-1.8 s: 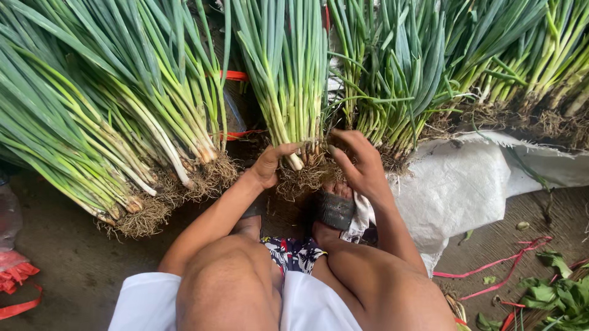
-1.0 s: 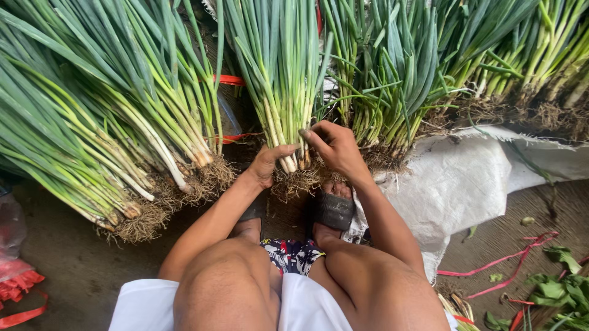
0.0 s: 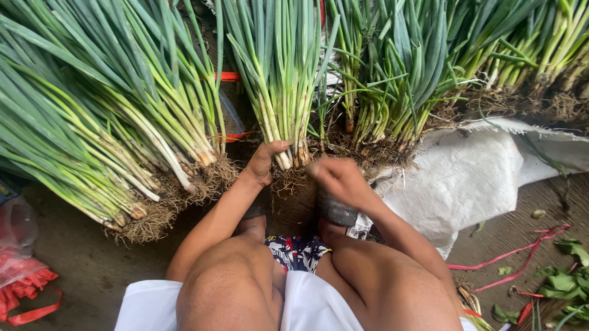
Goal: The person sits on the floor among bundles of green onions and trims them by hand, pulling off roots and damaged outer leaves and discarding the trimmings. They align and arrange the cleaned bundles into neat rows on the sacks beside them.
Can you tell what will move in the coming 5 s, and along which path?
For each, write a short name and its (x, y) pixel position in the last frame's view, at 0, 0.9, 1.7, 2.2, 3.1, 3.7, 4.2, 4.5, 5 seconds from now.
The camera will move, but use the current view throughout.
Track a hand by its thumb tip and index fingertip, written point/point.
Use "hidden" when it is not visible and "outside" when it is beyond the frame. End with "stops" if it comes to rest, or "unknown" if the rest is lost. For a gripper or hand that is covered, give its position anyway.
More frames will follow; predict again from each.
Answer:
thick bunch of green onions: (279, 87) (312, 69) (141, 80) (144, 111) (138, 101) (117, 108) stops
red plastic ribbon: (236, 137) (236, 137) (236, 137) (236, 137) (297, 46) (260, 55) (300, 90) stops
small bunch of green onions: hidden hidden (313, 122) (313, 122) (313, 122) (313, 122) (313, 122) (318, 114) (295, 127)
left hand: (286, 143)/(297, 136) (336, 165)/(339, 160) (184, 130)/(176, 126) (170, 134)/(135, 119) (195, 141)/(194, 126) (253, 17)/(252, 9) unknown
right hand: (311, 169)/(307, 170) (315, 140)/(320, 122) (198, 142)/(192, 107) (225, 167)/(224, 118) (344, 50)/(327, 68) (303, 91)/(292, 89) (340, 128)/(345, 119) (306, 141)/(317, 132) (333, 125)/(330, 120)

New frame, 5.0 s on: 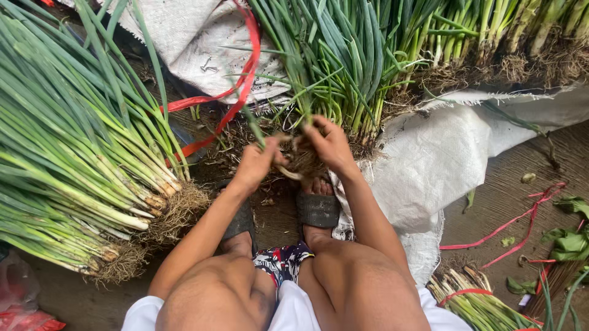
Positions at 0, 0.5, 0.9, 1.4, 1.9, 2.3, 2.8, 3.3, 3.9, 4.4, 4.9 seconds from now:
small bunch of green onions: (261, 140) (238, 129) (269, 105) (270, 106) (271, 98) (268, 89) (273, 90) (274, 94) (276, 86) (272, 94) (282, 103)
left hand: (277, 141)/(283, 150) (250, 124)/(264, 124) (272, 128)/(289, 143) (268, 128)/(290, 136) (279, 124)/(290, 132) (274, 117)/(278, 135) (283, 127)/(292, 115) (282, 127)/(291, 113) (283, 123)/(299, 129) (282, 127)/(293, 140) (293, 132)/(300, 140)
right hand: (305, 129)/(303, 125) (302, 137)/(308, 126) (287, 145)/(287, 127) (291, 181)/(290, 179) (289, 144)/(294, 147) (287, 189)/(284, 191) (298, 121)/(300, 119) (296, 140)/(295, 143) (299, 154)/(306, 149) (293, 190)/(291, 192) (312, 172)/(306, 175)

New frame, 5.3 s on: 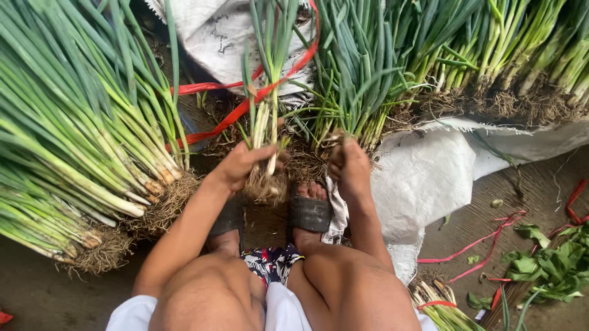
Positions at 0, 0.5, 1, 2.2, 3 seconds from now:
small bunch of green onions: (270, 97) (238, 87) (223, 134) (260, 101) (257, 99)
left hand: (272, 148)/(280, 127) (265, 142)/(272, 147) (230, 214)/(235, 216) (273, 150)/(282, 141) (268, 136)/(278, 138)
right hand: (351, 140)/(337, 148) (289, 161)/(292, 159) (339, 134)/(350, 130) (288, 169)/(286, 156) (278, 159)/(279, 152)

